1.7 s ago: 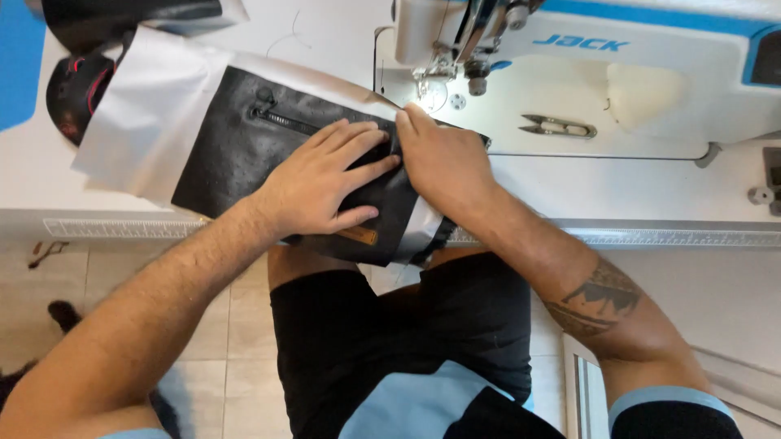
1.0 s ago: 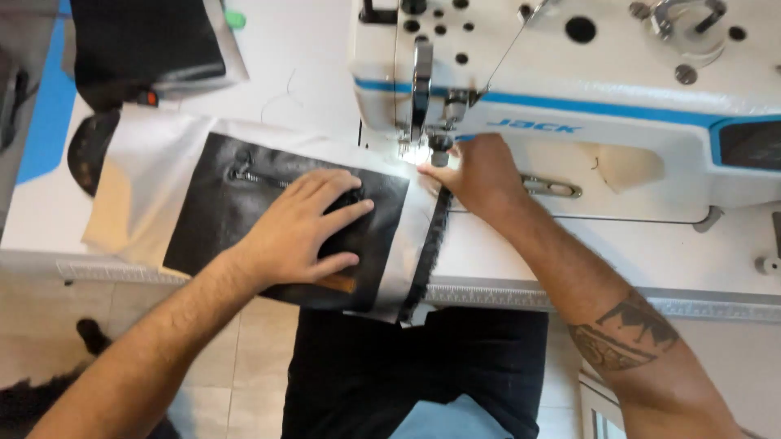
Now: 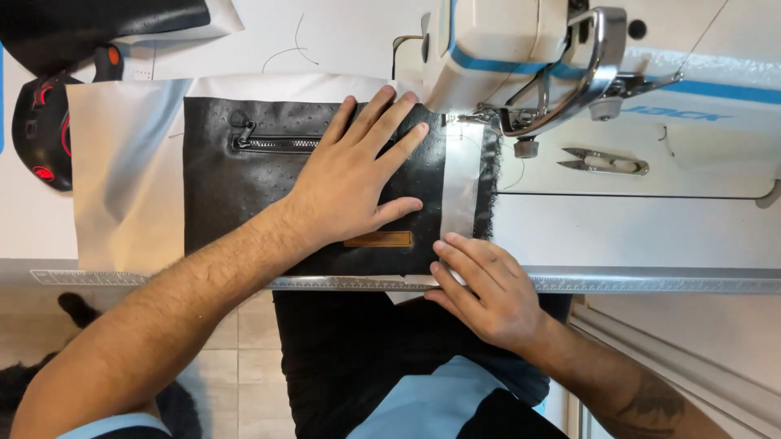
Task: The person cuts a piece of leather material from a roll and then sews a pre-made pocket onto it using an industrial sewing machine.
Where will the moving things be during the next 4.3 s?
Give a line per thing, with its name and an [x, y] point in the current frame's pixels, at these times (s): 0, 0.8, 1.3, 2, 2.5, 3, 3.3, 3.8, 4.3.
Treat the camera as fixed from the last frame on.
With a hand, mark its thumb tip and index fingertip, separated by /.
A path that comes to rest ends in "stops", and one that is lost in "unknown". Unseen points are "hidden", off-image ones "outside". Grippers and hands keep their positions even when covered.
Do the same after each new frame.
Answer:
silver-backed leather panel: [137, 177] [149, 184] [173, 250] [111, 162] [143, 172] stops
left hand: [422, 203]/[422, 128] [426, 210]/[428, 130] [240, 118]/[243, 93] [231, 112]/[239, 107] [429, 213]/[432, 136] stops
right hand: [424, 288]/[429, 269] [437, 295]/[446, 282] [442, 231]/[452, 197] [426, 247]/[443, 190] [428, 244]/[446, 183] [433, 248]/[458, 168] stops

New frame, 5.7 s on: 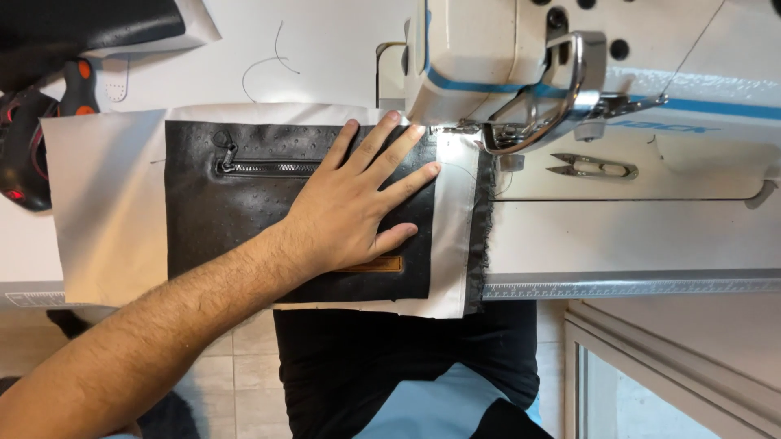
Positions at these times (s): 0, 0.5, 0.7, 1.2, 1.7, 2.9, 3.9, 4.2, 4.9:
silver-backed leather panel: [116, 207] [125, 219] [121, 225] [121, 227] [127, 220] [123, 220] stops
left hand: [416, 234]/[436, 167] [425, 239]/[445, 173] [425, 240]/[446, 173] [425, 233]/[439, 165] [429, 232]/[441, 164] [424, 231]/[438, 164] [423, 232]/[436, 162] [423, 235]/[436, 166] [424, 244]/[422, 147]

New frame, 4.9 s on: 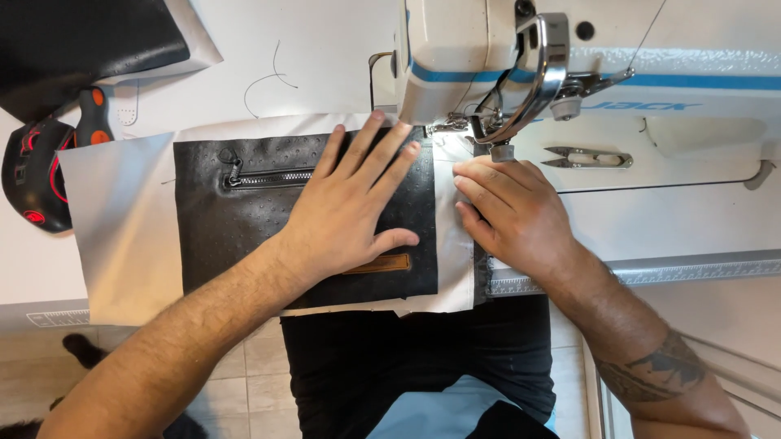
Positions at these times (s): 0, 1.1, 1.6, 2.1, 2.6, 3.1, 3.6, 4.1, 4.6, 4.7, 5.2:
black leather zippered pocket: [306, 219] [307, 216] [308, 203] [306, 196] [305, 180] [306, 180] [305, 167] [306, 150] [308, 140] [307, 140] [305, 126]
silver-backed leather panel: [129, 230] [127, 224] [132, 216] [130, 206] [125, 181] [129, 170] [128, 180] [127, 172] [127, 168] [125, 169] [126, 161]
left hand: [422, 240]/[414, 146] [411, 241]/[400, 149] [410, 226]/[399, 134] [408, 219]/[398, 126] [407, 204]/[399, 110] [425, 217]/[413, 134] [426, 206]/[411, 125] [426, 184]/[410, 101] [424, 180]/[415, 93] [424, 189]/[416, 108] [420, 174]/[417, 89]
right hand: [459, 196]/[455, 180] [439, 227]/[436, 202] [439, 222]/[437, 192] [439, 230]/[434, 201] [438, 228]/[437, 192] [443, 253]/[436, 235] [443, 248]/[437, 226] [439, 234]/[436, 201] [437, 247]/[437, 222] [438, 247]/[438, 222] [437, 237]/[432, 205]

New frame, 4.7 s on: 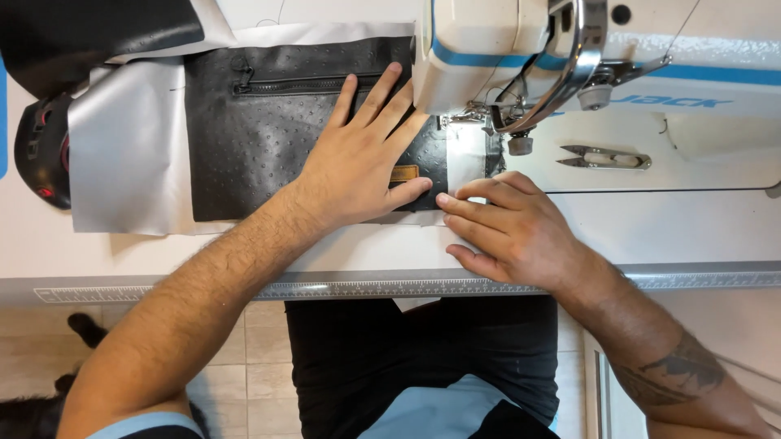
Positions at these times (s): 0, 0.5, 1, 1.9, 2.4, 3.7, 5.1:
black leather zippered pocket: [317, 129] [316, 115] [315, 91] [317, 65] [317, 57] [304, 55] [320, 60]
silver-backed leather panel: [134, 149] [136, 141] [143, 127] [148, 110] [149, 108] [142, 116] [199, 164]
left hand: [433, 184]/[429, 102] [430, 169]/[430, 82] [428, 143]/[431, 61] [430, 143]/[434, 61] [433, 132]/[439, 36] [434, 125]/[432, 25] [240, 110]/[239, 54]
right hand: [444, 243]/[445, 218] [444, 233]/[441, 201] [439, 229]/[439, 189] [439, 231]/[444, 184] [444, 226]/[449, 182] [459, 201]/[472, 167] [530, 151]/[527, 162]

